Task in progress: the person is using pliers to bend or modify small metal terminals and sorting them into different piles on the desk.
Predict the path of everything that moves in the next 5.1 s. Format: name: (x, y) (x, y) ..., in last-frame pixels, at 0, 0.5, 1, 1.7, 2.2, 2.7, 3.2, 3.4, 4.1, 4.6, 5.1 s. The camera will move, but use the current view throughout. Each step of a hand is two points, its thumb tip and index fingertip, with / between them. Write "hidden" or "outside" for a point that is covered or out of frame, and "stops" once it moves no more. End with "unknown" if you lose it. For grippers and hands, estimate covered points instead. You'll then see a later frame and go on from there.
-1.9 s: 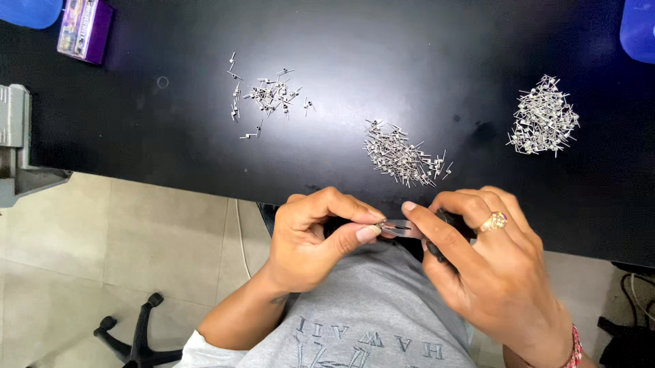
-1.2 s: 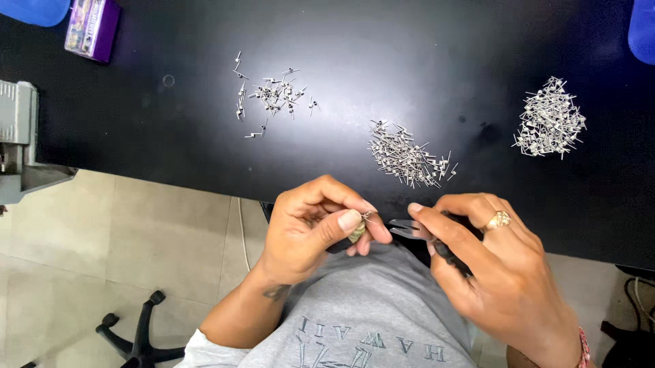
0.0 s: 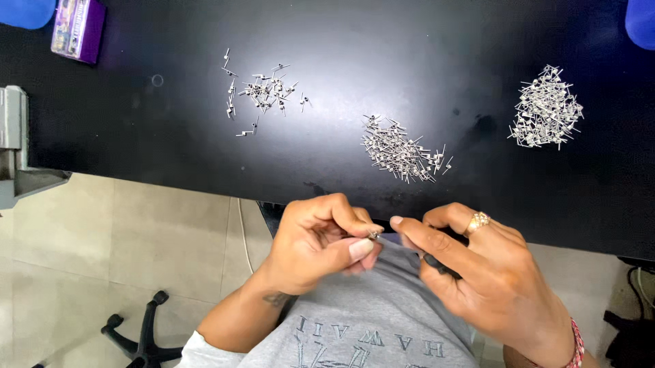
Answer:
black-handled pliers: (424, 256) (445, 227) (452, 173) (473, 208) (435, 217) (428, 217) (423, 226) (423, 230) (430, 235) (424, 228) (422, 239)
awl with black taped handle: (338, 233) (332, 218) (267, 166) (383, 223) (362, 221) (359, 210) (338, 207) (334, 208) (366, 228) (335, 221) hidden
small metal terminal: (376, 235) (357, 209) hidden hidden hidden hidden hidden hidden hidden hidden hidden
small metal terminal: hidden hidden hidden (418, 217) (383, 195) (385, 197) (381, 202) (380, 204) (382, 214) (379, 221) (357, 238)
left hand: (370, 245)/(366, 240) (347, 214)/(353, 206) (275, 157)/(269, 120) (408, 227)/(407, 202) (370, 200)/(378, 194) (379, 210)/(390, 193) (371, 195)/(373, 200) (369, 201)/(370, 202) (372, 215)/(378, 211) (370, 227)/(370, 219) (356, 237)/(349, 233)
right hand: (423, 244)/(398, 224) (446, 232)/(434, 212) (459, 172)/(447, 166) (429, 220)/(450, 209) (436, 217)/(419, 196) (427, 218)/(416, 198) (428, 227)/(407, 209) (429, 230)/(408, 212) (438, 232)/(414, 214) (434, 228)/(410, 205) (431, 235)/(409, 211)

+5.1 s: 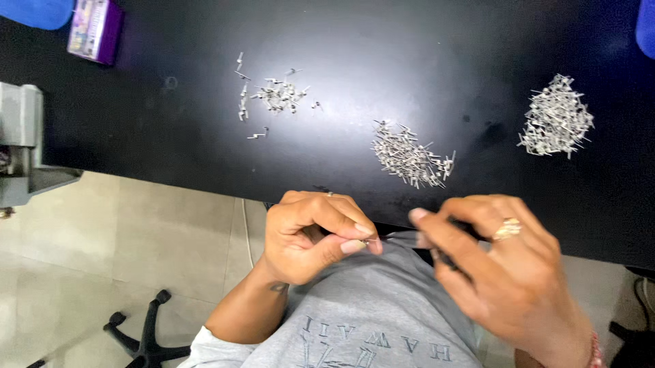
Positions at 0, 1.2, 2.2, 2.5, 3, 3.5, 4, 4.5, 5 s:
black-handled pliers: (430, 243) (470, 191) (507, 177) (513, 170) (504, 191) (459, 202) (456, 207) (448, 221) (455, 231)
awl with black taped handle: hidden (373, 192) (397, 205) (396, 199) (387, 188) (381, 218) (370, 196) (357, 195) (379, 247)
small metal terminal: hidden hidden (448, 190) (447, 184) (434, 179) (419, 178) (414, 176) (406, 195) (413, 207)
left hand: (366, 240)/(359, 236) (381, 197)/(398, 177) (437, 202)/(435, 198) (437, 190)/(429, 194) (423, 185)/(430, 176) (405, 189)/(409, 179) (408, 188)/(414, 168) (397, 190)/(396, 193) (405, 222)/(393, 219)
right hand: (439, 240)/(418, 216) (482, 189)/(459, 183) (458, 192)/(484, 175) (463, 182)/(489, 164) (472, 199)/(477, 179) (458, 202)/(449, 179) (457, 213)/(444, 185) (453, 222)/(433, 198) (459, 222)/(440, 212)

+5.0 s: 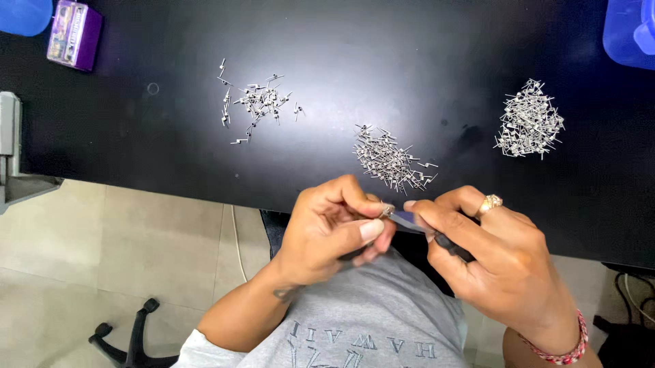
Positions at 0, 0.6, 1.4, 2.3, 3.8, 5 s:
black-handled pliers: (430, 232) (435, 224) (418, 242) (415, 227) (415, 242) (412, 247)
awl with black taped handle: (356, 249) (353, 219) (330, 221) (350, 238) (355, 241) (341, 237)
small metal terminal: (389, 210) (374, 202) (374, 221) (374, 209) (372, 227) (368, 235)
left hand: (380, 225)/(369, 221) (373, 208)/(369, 192) (364, 224)/(368, 220) (362, 211)/(375, 206) (366, 222)/(372, 214) (365, 247)/(353, 241)
right hand: (434, 223)/(415, 214) (440, 224)/(421, 201) (429, 242)/(403, 216) (418, 225)/(404, 206) (420, 235)/(397, 220) (419, 238)/(393, 223)

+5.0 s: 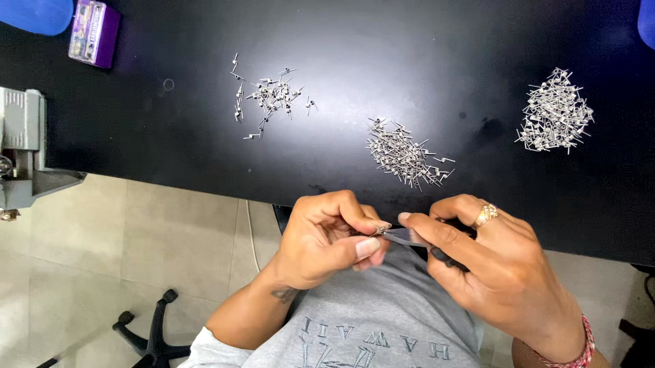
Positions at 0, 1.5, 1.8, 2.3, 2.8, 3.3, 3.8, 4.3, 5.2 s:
black-handled pliers: (427, 244) (422, 277) (407, 283) (464, 234) (449, 198) (452, 196) (486, 213) (475, 220) (438, 231)
awl with black taped handle: (353, 233) hidden hidden (279, 239) (248, 158) (348, 207) (375, 229) (351, 216) (360, 236)
small metal terminal: (381, 232) (336, 290) (347, 292) (327, 241) hidden hidden hidden hidden hidden
small metal terminal: hidden hidden hidden hidden hidden hidden (426, 225) (398, 207) (393, 205)
left hand: (377, 244)/(365, 238) (333, 278)/(331, 265) (338, 284)/(344, 274) (313, 233)/(319, 237) (273, 128)/(270, 141) (373, 206)/(384, 192) (409, 232)/(413, 226) (387, 212)/(398, 203) (377, 214)/(380, 210)
right hand: (434, 236)/(407, 219) (438, 252)/(404, 247) (414, 246)/(386, 254) (461, 227)/(452, 208) (467, 194)/(440, 186) (460, 193)/(442, 187) (439, 227)/(462, 209) (441, 223)/(450, 207) (429, 237)/(417, 213)

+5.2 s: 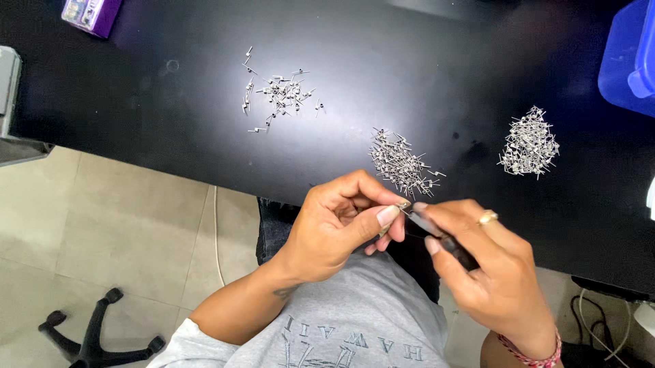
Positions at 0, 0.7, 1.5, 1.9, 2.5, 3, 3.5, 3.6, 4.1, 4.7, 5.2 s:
black-handled pliers: (440, 235) (431, 241) (438, 244) (442, 242) (432, 242) (428, 253) (424, 232) (421, 233) (428, 239) (430, 246) (419, 254)
awl with black taped handle: (374, 233) (367, 233) (378, 241) (369, 231) (352, 232) (357, 235) (362, 239) (367, 240) (358, 224) (363, 232) (362, 255)
small metal terminal: (403, 208) (398, 216) (401, 219) (395, 216) (397, 233) (389, 239) (387, 214) (388, 217) (395, 213) (392, 225) (383, 239)
left hand: (393, 213)/(394, 210) (392, 204)/(389, 216) (394, 223)/(396, 220) (391, 222)/(396, 198) (390, 233)/(391, 226) (379, 231)/(384, 197) (375, 214)/(386, 213) (378, 217)/(387, 217) (391, 226)/(396, 209) (389, 239)/(386, 229) (382, 230)/(406, 221)
right hand: (431, 239)/(421, 217) (430, 238)/(414, 217) (437, 243)/(425, 221) (444, 241)/(428, 216) (443, 242)/(422, 218) (437, 254)/(420, 224) (430, 234)/(412, 209) (428, 237)/(412, 210) (432, 244)/(417, 214) (429, 245)/(410, 222) (424, 248)/(405, 234)

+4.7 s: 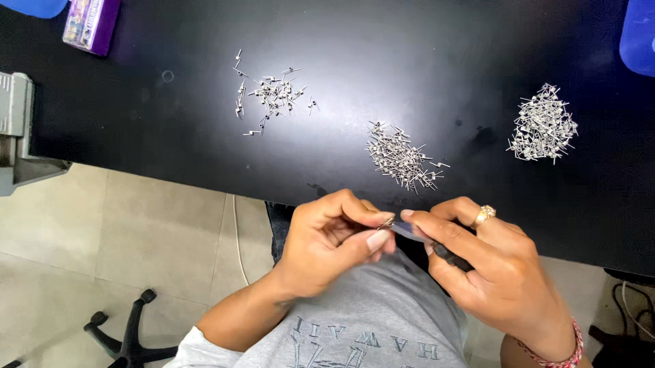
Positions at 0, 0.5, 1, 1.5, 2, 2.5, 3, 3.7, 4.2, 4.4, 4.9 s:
black-handled pliers: (431, 242) (420, 251) (438, 239) (472, 193) (441, 166) (475, 196) (454, 219) (438, 219) (435, 221) (431, 231) (429, 238)
awl with black taped handle: (358, 231) (356, 256) (364, 236) (265, 165) (342, 195) (373, 217) (370, 220) (357, 207) (350, 222) (357, 221) (355, 237)
small metal terminal: (389, 222) (380, 238) (378, 220) hidden hidden hidden hidden hidden hidden hidden hidden
small metal terminal: hidden hidden hidden hidden hidden (421, 206) (394, 189) (397, 190) (392, 194) (386, 207) (385, 215)
left hand: (385, 238)/(381, 227) (375, 229)/(402, 218) (365, 221)/(375, 218) (274, 149)/(258, 93) (360, 193)/(372, 171) (411, 213)/(414, 210) (382, 196)/(389, 191) (392, 204)/(400, 181) (381, 200)/(381, 194) (381, 222)/(377, 216) (377, 208)/(377, 216)
right hand: (431, 241)/(408, 218) (426, 244)/(403, 231) (446, 237)/(426, 216) (479, 192)/(467, 185) (465, 169)/(437, 161) (433, 208)/(449, 198) (444, 220)/(438, 199) (440, 226)/(428, 199) (432, 224)/(422, 200) (432, 230)/(417, 213) (429, 238)/(414, 219)

